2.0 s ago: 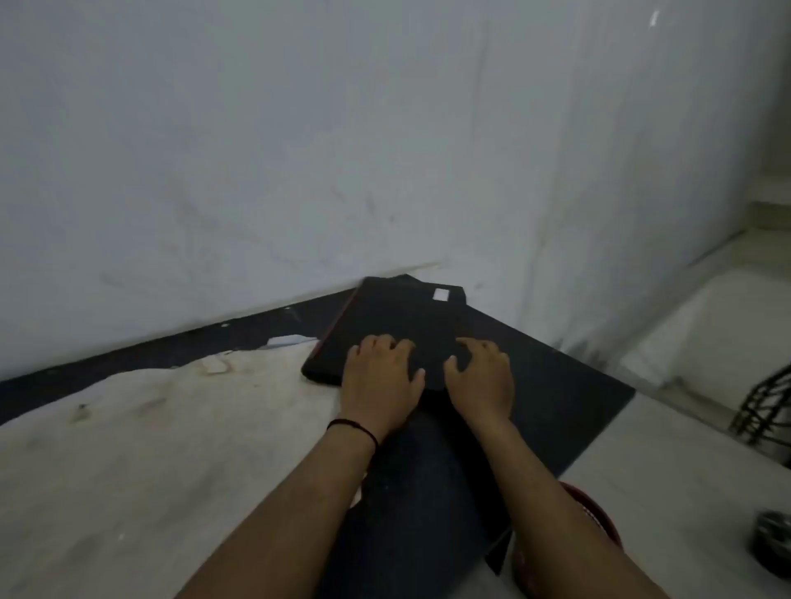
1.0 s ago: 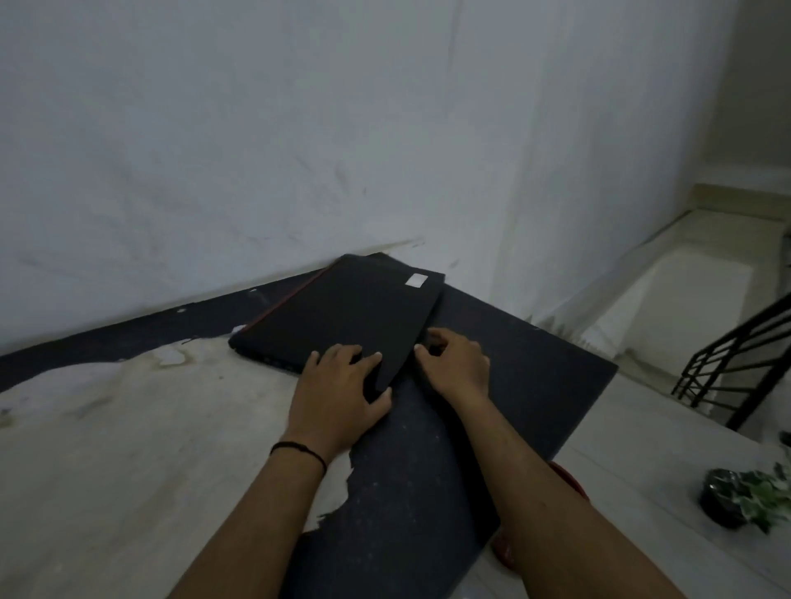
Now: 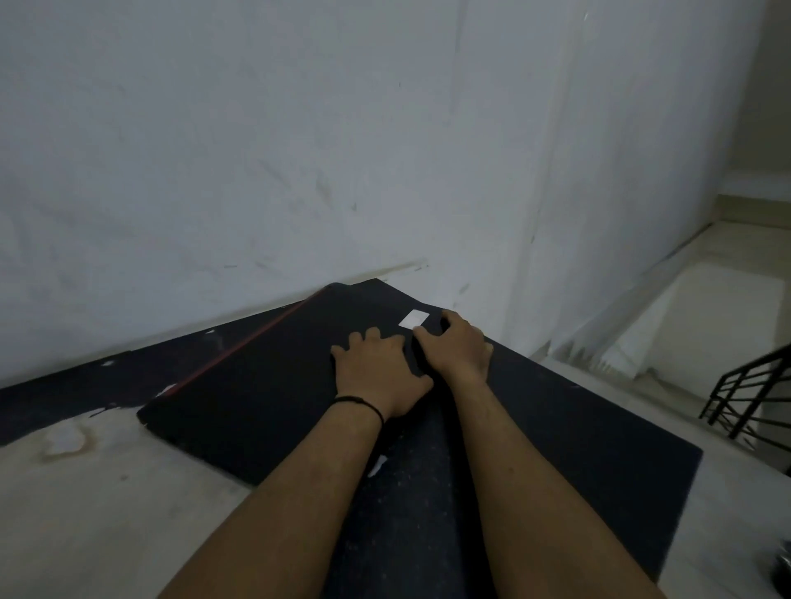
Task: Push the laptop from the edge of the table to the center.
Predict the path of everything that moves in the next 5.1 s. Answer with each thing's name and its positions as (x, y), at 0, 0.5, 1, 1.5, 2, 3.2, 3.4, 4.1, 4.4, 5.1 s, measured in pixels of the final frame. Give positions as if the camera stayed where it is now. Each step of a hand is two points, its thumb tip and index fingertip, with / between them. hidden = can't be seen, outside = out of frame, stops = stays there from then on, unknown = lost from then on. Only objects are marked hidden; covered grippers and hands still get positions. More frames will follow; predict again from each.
black laptop with red trim: (300, 368) (302, 369) (309, 385) (315, 375) (307, 381) (301, 379) (295, 383) (271, 385) stops
left hand: (430, 380)/(402, 357) (425, 382)/(401, 355) (410, 387)/(398, 349) (388, 394)/(395, 347) (379, 442)/(379, 411) (320, 425)/(340, 362) (294, 433)/(298, 374) (244, 448)/(237, 385) (242, 446)/(251, 378) (221, 449)/(258, 373)
right hand: (420, 327)/(443, 315) (417, 314)/(436, 304) (447, 318)/(455, 325) (469, 336)/(466, 320) (444, 362)/(436, 327) (399, 405)/(377, 349) (394, 413)/(369, 354) (380, 433)/(355, 378) (375, 425)/(345, 371) (368, 408)/(331, 361)

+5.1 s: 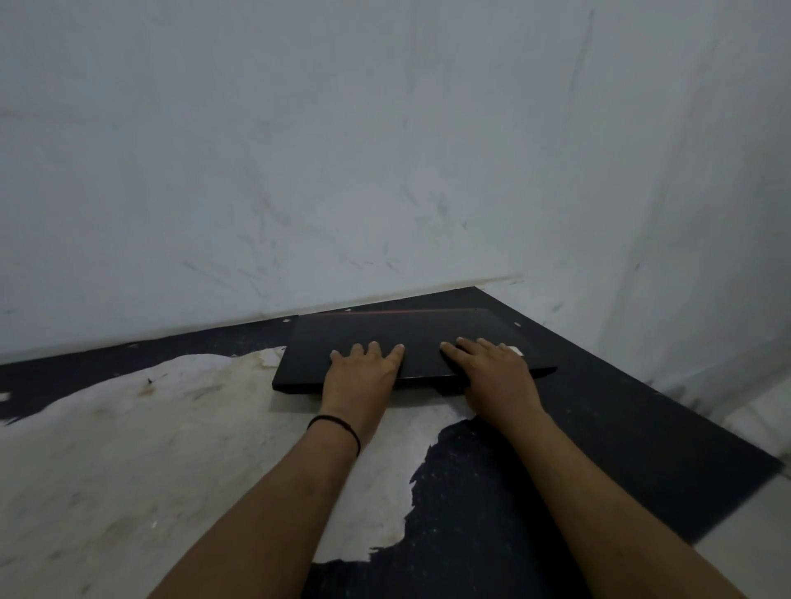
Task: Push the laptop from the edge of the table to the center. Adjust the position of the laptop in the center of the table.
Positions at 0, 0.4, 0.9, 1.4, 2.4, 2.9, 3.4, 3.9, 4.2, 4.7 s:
black laptop with red trim: (404, 345) (395, 337) (294, 371) (24, 551) outside outside outside outside outside outside
left hand: (368, 379)/(395, 334) (349, 366)/(373, 334) (228, 411)/(264, 356) outside outside outside outside outside outside outside
right hand: (469, 374)/(444, 335) (463, 370)/(431, 338) (388, 418)/(357, 377) (223, 596)/(156, 536) outside outside outside outside outside outside

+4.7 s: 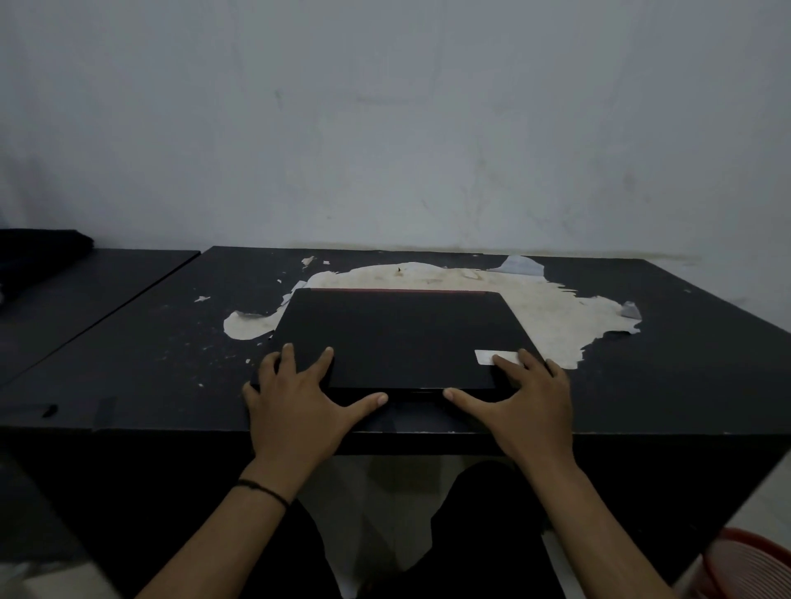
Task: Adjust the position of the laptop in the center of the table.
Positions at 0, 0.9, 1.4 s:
left hand: (383, 394)/(328, 349) (345, 362)/(302, 345) (341, 380)/(296, 358)
right hand: (449, 392)/(496, 361) (465, 363)/(509, 352) (471, 384)/(516, 370)

